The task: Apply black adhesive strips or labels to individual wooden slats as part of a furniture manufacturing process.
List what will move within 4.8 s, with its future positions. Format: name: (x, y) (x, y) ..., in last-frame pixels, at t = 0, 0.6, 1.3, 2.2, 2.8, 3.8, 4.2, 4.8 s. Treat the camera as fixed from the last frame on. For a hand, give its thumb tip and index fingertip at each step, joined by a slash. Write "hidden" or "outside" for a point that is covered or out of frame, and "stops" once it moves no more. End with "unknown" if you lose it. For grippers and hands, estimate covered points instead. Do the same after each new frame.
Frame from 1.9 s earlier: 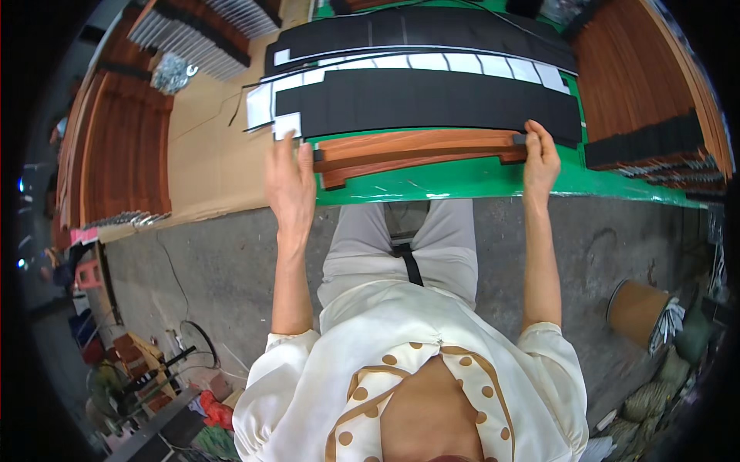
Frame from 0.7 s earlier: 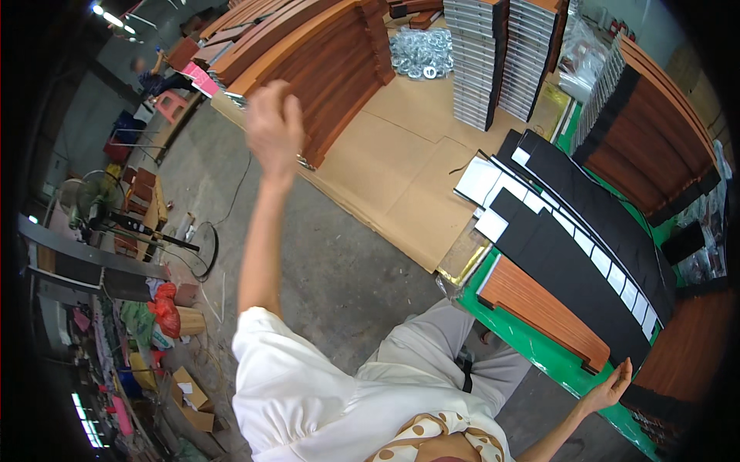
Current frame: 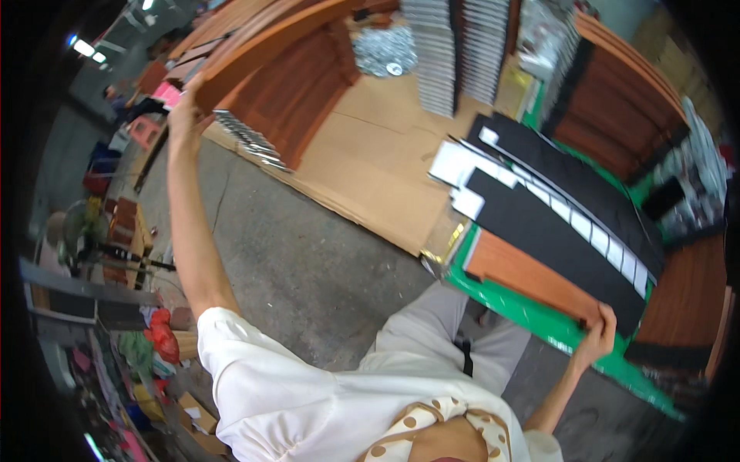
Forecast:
reddish-brown wooden slat: (277, 35) (552, 294) (546, 281) (546, 281) (546, 281) (546, 281) (546, 281) (534, 273)
black adhesive strip: hidden hidden hidden (481, 176) (524, 188) (565, 311) (573, 336) (606, 304)
left hand: (196, 78)/(201, 85) (474, 252)/(471, 251) (454, 197)/(450, 183) (468, 197)/(469, 189) (479, 189)/(480, 183) (541, 305)/(560, 300) (563, 338)/(582, 324) (596, 307)/(598, 296)
right hand: (600, 316)/(600, 308) (570, 306)/(579, 290) (557, 246)/(560, 227) (479, 191)/(485, 191) (535, 204)/(531, 193) (571, 325)/(582, 311) (570, 348)/(579, 336) (609, 315)/(614, 304)

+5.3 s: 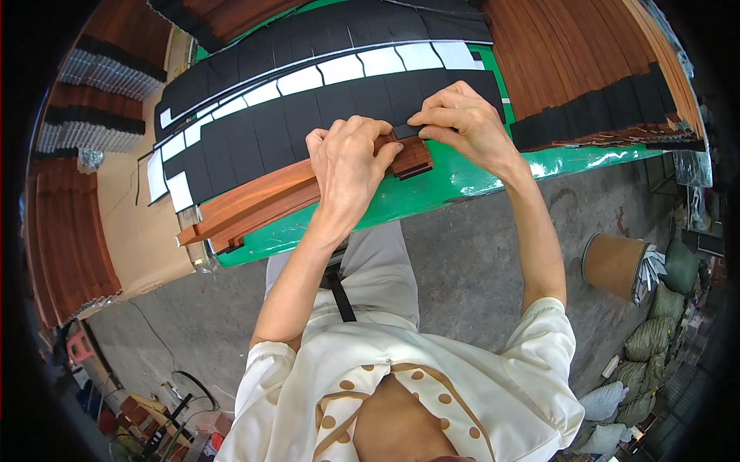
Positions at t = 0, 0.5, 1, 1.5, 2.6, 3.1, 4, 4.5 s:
reddish-brown wooden slat: (295, 179) (295, 179) (295, 178) (299, 178) (308, 183) (275, 191) stops
black adhesive strip: hidden hidden hidden hidden hidden hidden (185, 100) (160, 101)
left hand: (396, 146)/(385, 133) (396, 147)/(385, 133) (398, 146)/(387, 130) (395, 145)/(388, 133) (406, 150)/(412, 131) (228, 198)/(218, 175) (198, 133)/(186, 118) (147, 129)/(146, 121)
right hand: (424, 134)/(415, 121) (424, 134)/(416, 122) (424, 134)/(416, 119) (431, 130)/(423, 111) (447, 121)/(436, 109) (409, 63)/(404, 56) (191, 103)/(190, 98) (161, 97)/(167, 90)

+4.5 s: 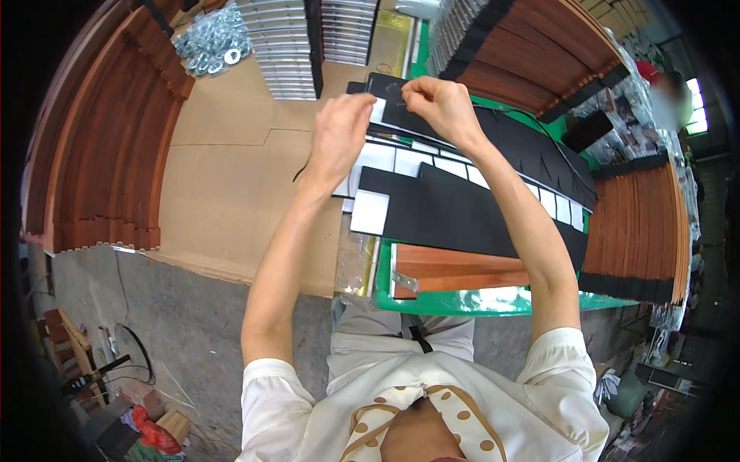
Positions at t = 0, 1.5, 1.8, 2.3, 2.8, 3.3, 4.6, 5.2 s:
reddish-brown wooden slat: (486, 277) (486, 277) (486, 277) (486, 277) (495, 272) (495, 266) (494, 266) (483, 253)
black adhesive strip: hidden (576, 305) (576, 305) (576, 305) (567, 299) (564, 287) (569, 288) (566, 273)
black adhesive strip: (393, 94) (438, 306) (441, 307) (450, 305) (430, 268) (425, 270) (427, 265) (405, 259)
left hand: (370, 110)/(368, 98) (415, 306)/(415, 303) (428, 313)/(425, 303) (398, 337)/(399, 328) (401, 279)/(402, 257) (412, 279)/(409, 259) (409, 276)/(422, 267) (389, 262)/(378, 254)
right hand: (406, 95)/(406, 90) (458, 313)/(464, 310) (459, 313)/(465, 310) (458, 311)/(466, 301) (438, 279)/(440, 264) (436, 281)/(437, 266) (439, 283)/(439, 271) (575, 251)/(574, 246)

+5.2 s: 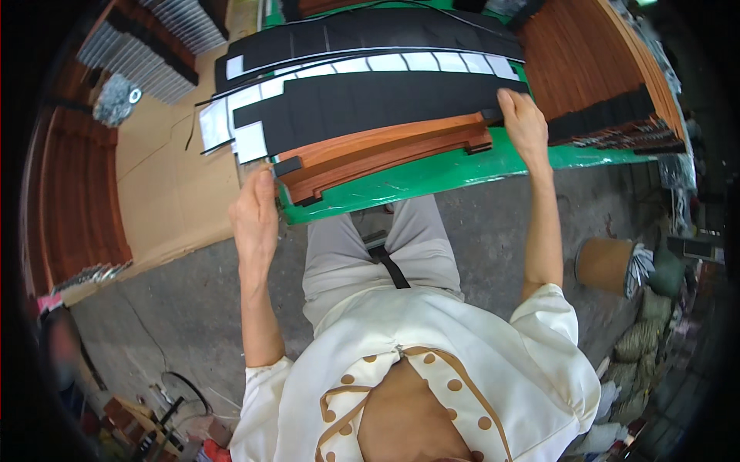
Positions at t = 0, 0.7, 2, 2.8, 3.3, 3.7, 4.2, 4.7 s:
black adhesive strip: hidden hidden hidden hidden hidden (254, 122) (259, 125) (252, 96)
left hand: (265, 173)/(269, 175) (293, 204)/(279, 185) unknown
right hand: (501, 94)/(503, 93) (493, 138)/(494, 129) (490, 130)/(486, 127) (439, 131)/(436, 113) (396, 95)/(384, 75) (267, 122)/(264, 111) (280, 123)/(273, 119) (262, 93)/(261, 95)

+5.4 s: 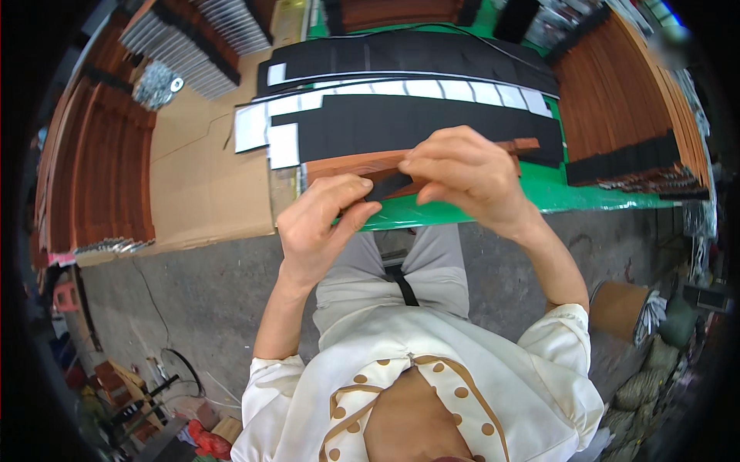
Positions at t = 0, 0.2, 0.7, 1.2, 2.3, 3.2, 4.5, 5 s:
reddish-brown wooden slat: (416, 159) (416, 159) (414, 166) (411, 168) (417, 168) (422, 164) (396, 167) (396, 167)
black adhesive strip: (388, 186) (443, 210) (533, 145) (519, 141) (521, 141) (532, 140) hidden hidden
left hand: (374, 207)/(363, 188) (431, 224)/(429, 203) (501, 160)/(501, 139) (501, 153)/(498, 142) (501, 152)/(500, 140) (503, 150)/(504, 139) (284, 149)/(286, 132) (301, 98)/(290, 80)
right hand: (417, 200)/(409, 168) (454, 217)/(449, 199) (532, 153)/(533, 138) (519, 151)/(515, 137) (516, 152)/(512, 137) (526, 148)/(525, 138) (402, 78)/(395, 74) (290, 67)/(290, 63)

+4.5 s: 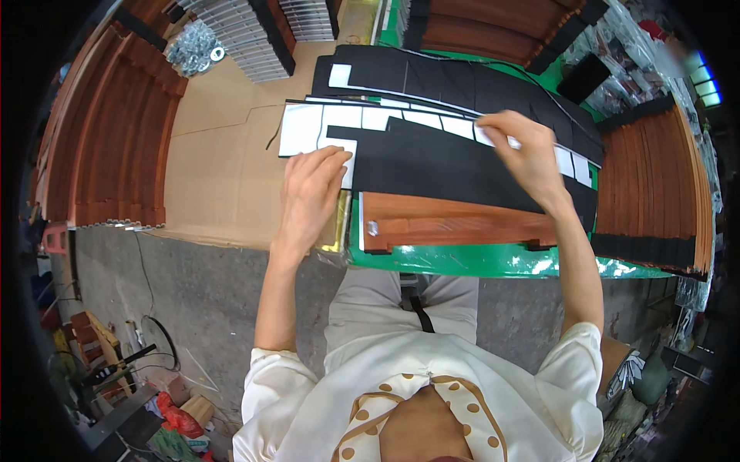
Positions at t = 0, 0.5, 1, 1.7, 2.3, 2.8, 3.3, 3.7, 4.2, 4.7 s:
reddish-brown wooden slat: (468, 229) (468, 229) (468, 229) (468, 229) (476, 222) (473, 218) (476, 218) (485, 217) (479, 208) (459, 205)
black adhesive strip: hidden hidden hidden (562, 243) (566, 246) (563, 240) (564, 239) (574, 242) (579, 230) hidden
black adhesive strip: hidden (348, 61) (354, 53) (384, 194) (399, 217) (393, 218) (392, 217) (396, 214) (381, 211) hidden
left hand: (344, 169)/(351, 151) (361, 106)/(353, 83) (365, 103)/(354, 83) (369, 204)/(366, 183) (380, 233)/(372, 205) (381, 229)/(372, 210) (381, 228)/(375, 210) (378, 226)/(387, 217) (357, 216)/(355, 209) (359, 240)/(350, 215)
right hand: (490, 131)/(485, 125) (356, 68)/(356, 63) (364, 52)/(364, 49) (399, 212)/(396, 188) (411, 230)/(407, 211) (409, 228)/(403, 210) (407, 230)/(404, 211) (418, 233)/(407, 219) (584, 203)/(584, 201) (554, 234)/(560, 220)

